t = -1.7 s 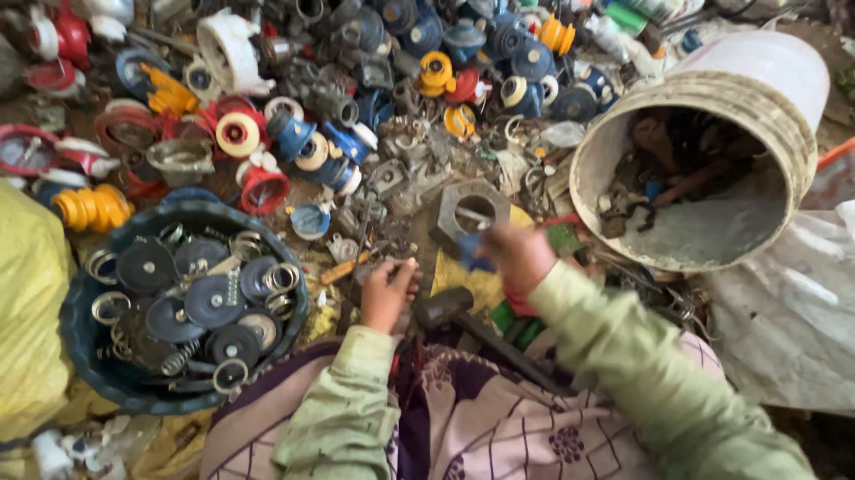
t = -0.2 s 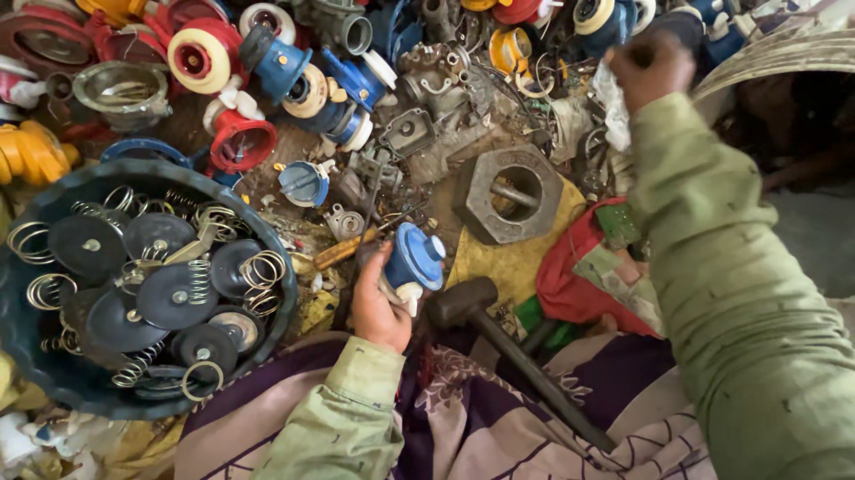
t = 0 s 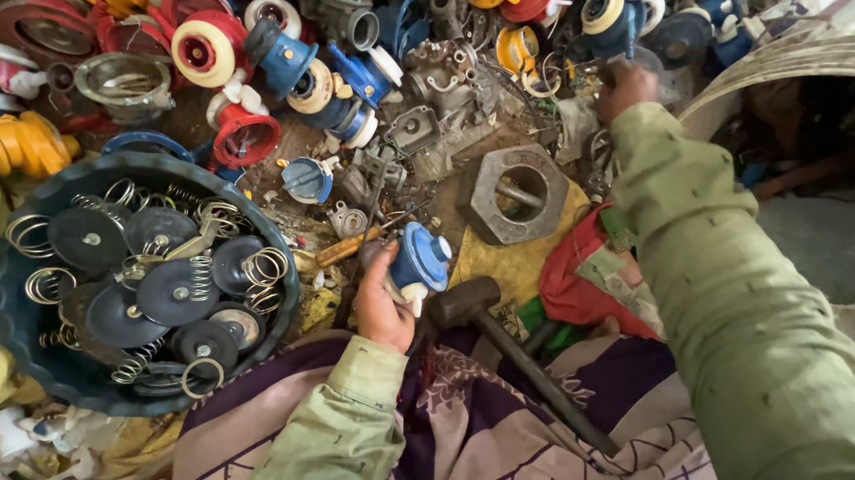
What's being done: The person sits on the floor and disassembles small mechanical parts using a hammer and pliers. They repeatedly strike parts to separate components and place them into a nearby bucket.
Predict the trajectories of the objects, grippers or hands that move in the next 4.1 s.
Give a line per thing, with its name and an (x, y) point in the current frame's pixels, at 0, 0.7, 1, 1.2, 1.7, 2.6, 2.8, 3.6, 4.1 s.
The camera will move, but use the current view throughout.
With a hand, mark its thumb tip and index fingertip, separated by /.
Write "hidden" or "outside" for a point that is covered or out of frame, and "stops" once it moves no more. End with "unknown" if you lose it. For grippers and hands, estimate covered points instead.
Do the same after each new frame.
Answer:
crumpled clear plastic bag: (661, 73) (670, 88) (668, 84) (653, 99) stops
left hand: (383, 251)/(399, 240) (384, 254)/(404, 244) (385, 255)/(403, 246) (387, 252)/(404, 243) (386, 258)/(401, 248) (380, 268)/(395, 255) (381, 267)/(396, 255) (403, 256)/(415, 250) (402, 253)/(414, 248)
right hand: (595, 77)/(597, 60) (613, 82)/(615, 72) (598, 93)/(599, 72) (600, 84)/(596, 83) (576, 61)/(590, 53) (565, 58)/(594, 53) (568, 66)/(583, 65) (587, 53)/(588, 56) (551, 98)/(549, 82)

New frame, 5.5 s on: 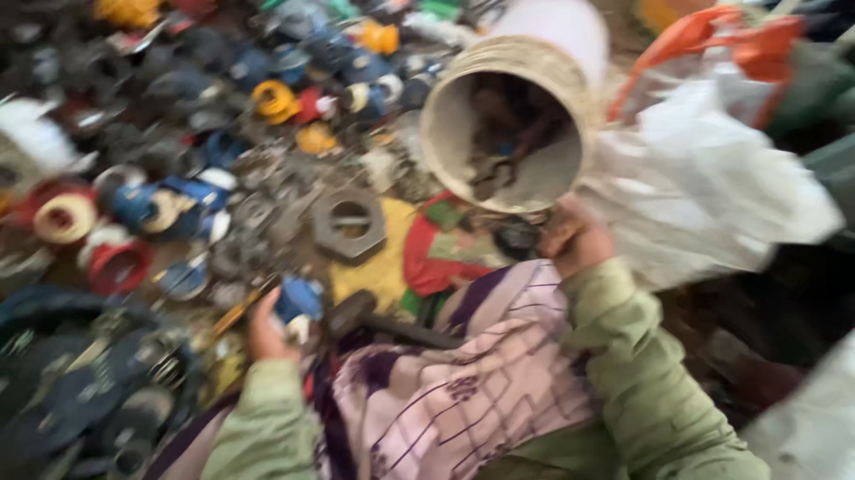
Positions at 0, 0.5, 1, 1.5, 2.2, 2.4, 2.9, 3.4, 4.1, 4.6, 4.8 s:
blue gas regulator with white knob: (298, 303) (302, 290) (311, 282) (304, 288) (295, 299) (305, 303) (340, 303) (361, 308) stops
small yellow and blue plastic bits: (552, 237) (378, 289) (405, 284) hidden hidden hidden hidden hidden hidden hidden hidden
left hand: (275, 291)/(283, 283) (270, 281)/(285, 275) (278, 274)/(284, 268) (270, 279)/(280, 273) (256, 305)/(287, 297) (267, 304)/(291, 299) (340, 304)/(317, 276) (375, 337)/(330, 287) (378, 337)/(345, 308) (374, 330)/(338, 298) (379, 330)/(333, 281)
right hand: (580, 199)/(580, 218) (400, 234)/(364, 266) (406, 246)/(393, 273) unknown

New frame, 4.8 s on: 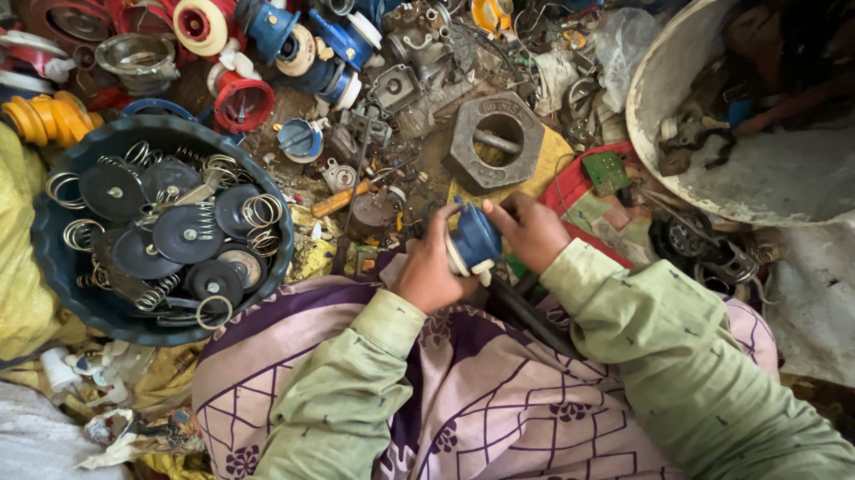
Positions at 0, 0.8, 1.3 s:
left hand: (483, 277)/(455, 203) (466, 249)/(474, 247) (471, 254)/(465, 225)

